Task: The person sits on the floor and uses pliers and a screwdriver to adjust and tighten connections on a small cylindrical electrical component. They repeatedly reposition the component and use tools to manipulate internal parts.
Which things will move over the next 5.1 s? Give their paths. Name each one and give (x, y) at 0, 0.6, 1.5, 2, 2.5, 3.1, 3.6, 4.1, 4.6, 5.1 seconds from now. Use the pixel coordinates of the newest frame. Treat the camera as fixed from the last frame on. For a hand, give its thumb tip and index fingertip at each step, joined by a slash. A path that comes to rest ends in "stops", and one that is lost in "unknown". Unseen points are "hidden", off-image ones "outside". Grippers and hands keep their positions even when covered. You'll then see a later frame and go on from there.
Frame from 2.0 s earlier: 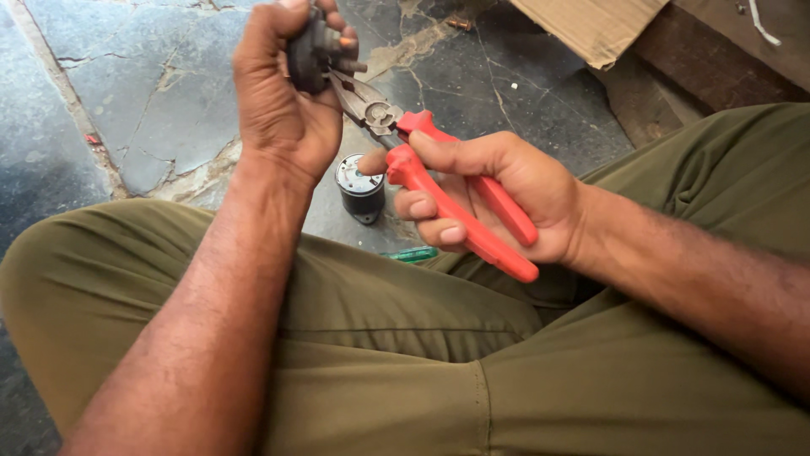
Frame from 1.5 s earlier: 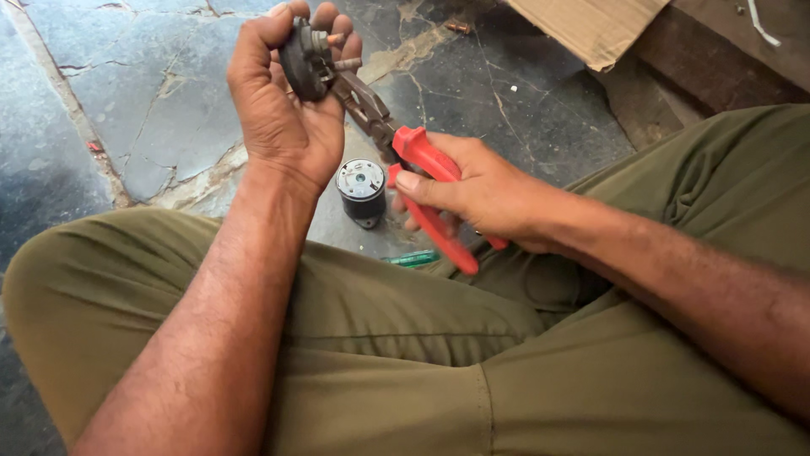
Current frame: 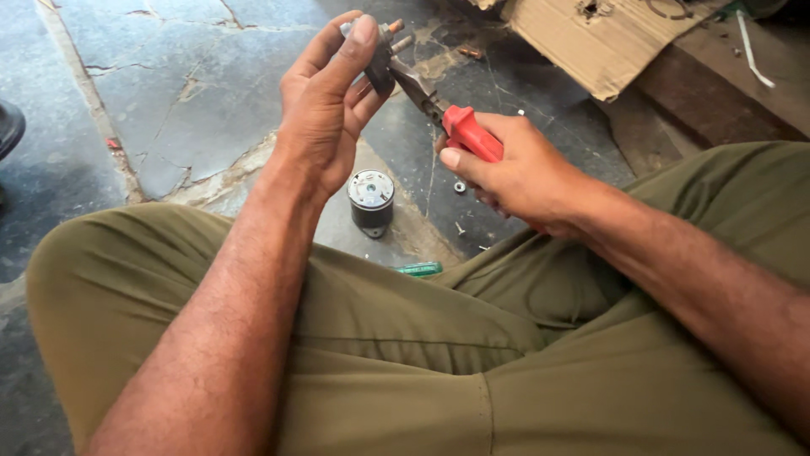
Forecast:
red-handled pliers: (461, 127) (466, 122) (464, 123) (462, 126) (461, 121) (456, 135) (439, 145) (455, 179) (476, 130) (468, 137)
round black solenoid cap with terminal studs: (375, 56) (377, 59) (374, 64) (374, 67) (372, 58) (370, 53) (368, 52) (316, 48) (320, 63) (329, 79)
left hand: (362, 31)/(364, 15) (372, 43)/(359, 14) (374, 54)/(348, 30) (377, 54)/(347, 31) (365, 49)/(345, 24) (341, 34)/(347, 14) (330, 25)/(372, 23) (253, 17)/(343, 34) (269, 24)/(322, 50) (289, 49)/(345, 57)
right hand: (446, 159)/(451, 160) (447, 150)/(452, 129) (472, 142)/(465, 111) (459, 148)/(458, 113) (449, 155)/(450, 125) (458, 151)/(436, 155) (433, 182)/(418, 170) (447, 203)/(449, 212) (480, 122)/(454, 145) (465, 132)/(446, 150)

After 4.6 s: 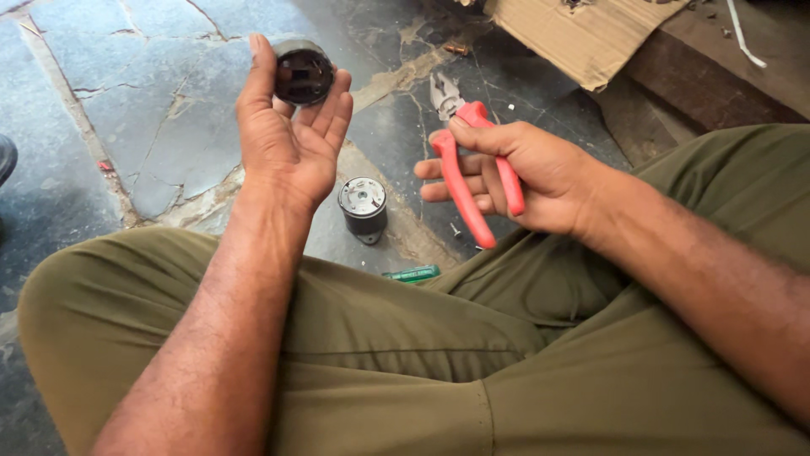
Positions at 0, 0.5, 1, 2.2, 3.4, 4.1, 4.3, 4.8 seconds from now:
red-handled pliers: (462, 132) (453, 139) (451, 139) (430, 159) (423, 158) (425, 160) (423, 155) (417, 170)
round black solenoid cap with terminal studs: (302, 73) (313, 88) (312, 83) (360, 87) (335, 80) (362, 95) (359, 91) (353, 83)
left hand: (248, 38)/(305, 60) (271, 61)/(329, 66) (267, 61)/(327, 61) (337, 56)/(365, 66) (290, 46)/(336, 57) (350, 65)/(348, 70) (347, 62)/(347, 67) (331, 56)/(339, 64)
right hand: (464, 123)/(441, 148) (449, 134)/(432, 153) (445, 130)/(431, 154) (421, 192)/(433, 178) (418, 170)/(412, 174) (413, 192)/(426, 176) (416, 187)/(429, 184) (410, 187)/(411, 192)

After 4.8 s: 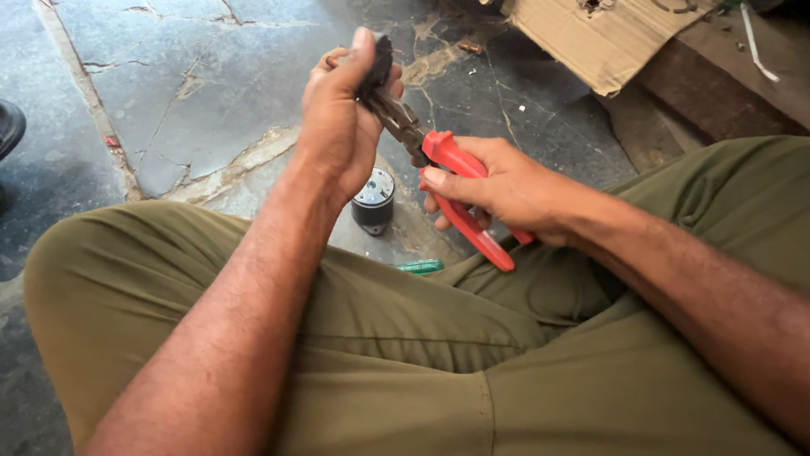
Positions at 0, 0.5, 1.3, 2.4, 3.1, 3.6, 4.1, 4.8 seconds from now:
red-handled pliers: (435, 158) (443, 151) (447, 144) (438, 151) (435, 148) (448, 134) (461, 134) (447, 156)
round black solenoid cap with terminal studs: (375, 67) (372, 77) (340, 74) (371, 81) (360, 83) (368, 81) (369, 88) (383, 119)
left hand: (356, 37)/(360, 47) (385, 48)/(362, 48) (293, 31)/(344, 46) (346, 50)/(321, 49) (323, 45)/(347, 56) (340, 47)/(331, 40) (331, 49)/(373, 64) (380, 72)/(386, 99)
right hand: (429, 175)/(427, 180) (430, 169)/(427, 173) (440, 165)/(434, 157) (430, 186)/(430, 138) (465, 182)/(442, 131) (495, 160)/(465, 119) (484, 163)/(461, 108) (478, 179)/(447, 135)

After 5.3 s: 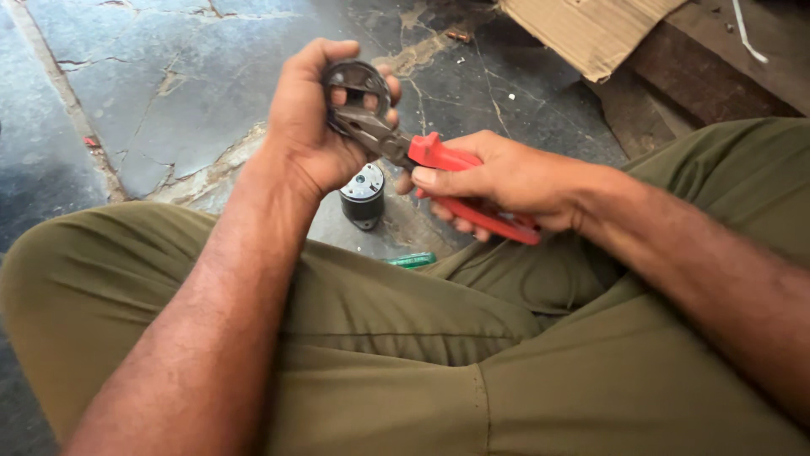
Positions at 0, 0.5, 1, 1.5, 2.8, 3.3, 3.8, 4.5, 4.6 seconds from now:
red-handled pliers: (428, 165) (441, 130) (451, 113) (448, 101) (424, 140) (426, 124) stops
round black solenoid cap with terminal studs: (356, 96) (345, 82) (351, 77) (371, 114) (365, 94) (351, 66) (353, 75) stops
left hand: (347, 43)/(385, 66) (299, 43)/(352, 52) (302, 48)/(365, 53) (346, 55)/(379, 93) (325, 47)/(383, 75) (309, 41)/(384, 55) (303, 45)/(367, 54) (302, 46)/(361, 54) (299, 41)/(360, 53)
right hand: (419, 179)/(411, 197) (437, 162)/(435, 128) (472, 131)/(428, 80) (459, 113)/(436, 58) (410, 167)/(436, 168) (435, 111)/(400, 145) (427, 150)/(429, 109) (447, 151)/(426, 87) (452, 144)/(423, 87)

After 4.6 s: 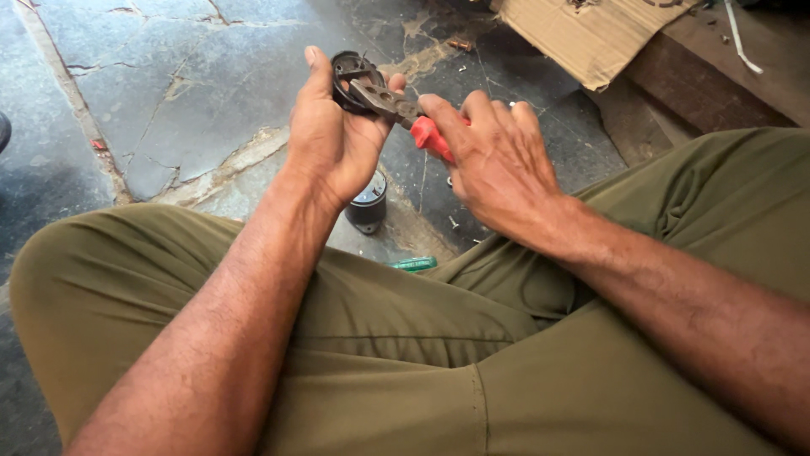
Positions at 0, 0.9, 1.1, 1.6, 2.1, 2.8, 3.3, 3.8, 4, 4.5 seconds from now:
red-handled pliers: (430, 129) (455, 108) (476, 135) (460, 177) (460, 177) (450, 184) (441, 91) (425, 82) (418, 105) (426, 104)
round black solenoid cap with terminal studs: (357, 84) (334, 74) (330, 77) (312, 46) (332, 61) (361, 69) (329, 61) (325, 40) (315, 34) (331, 25)
green and yellow screwdriver: (401, 265) (401, 265) (401, 265) (401, 265) (407, 246) (415, 247) stops
left hand: (302, 50)/(363, 62) (287, 62)/(348, 59) (288, 57)/(347, 52) (268, 1)/(313, 4) (310, 12)/(331, 37) (394, 44)/(368, 36) (310, 32)/(322, 32) (322, 21)/outside (336, 24)/outside (363, 47)/(326, 4)
right hand: (452, 152)/(424, 96) (457, 104)/(425, 124) (463, 162)/(483, 142) (402, 254)/(406, 223) (431, 261)/(432, 241) (441, 236)/(458, 166) (438, 101)/(426, 109) (407, 118)/(413, 123) (415, 116)/(398, 128) (421, 110)/(402, 124)

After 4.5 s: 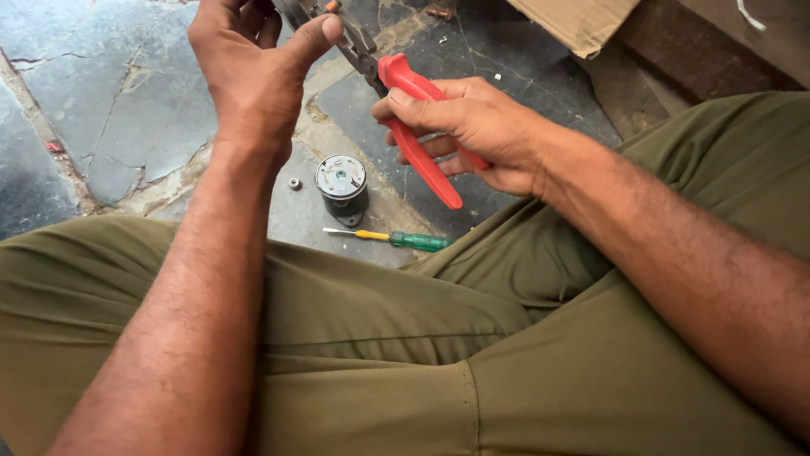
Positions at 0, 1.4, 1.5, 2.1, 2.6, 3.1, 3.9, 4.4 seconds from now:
red-handled pliers: (395, 89) (404, 86) (391, 76) (416, 122) (460, 169) stops
round black solenoid cap with terminal studs: (296, 11) (317, 16) (300, 15) (272, 51) (364, 99) (370, 103) (366, 104) (362, 107)
left hand: (332, 34)/outside (357, 23)/outside outside/(293, 20) outside/(295, 54) (361, 35)/(378, 100) (364, 35)/(381, 85) (362, 45)/(376, 97) (357, 50)/(372, 103)
right hand: (394, 97)/(378, 113) (387, 118)/(398, 141) (380, 129)/(398, 137) (421, 159)/(443, 145) (405, 105)/(408, 72) (396, 125)/(405, 74) (384, 131)/(396, 88) (385, 108)/(401, 85)

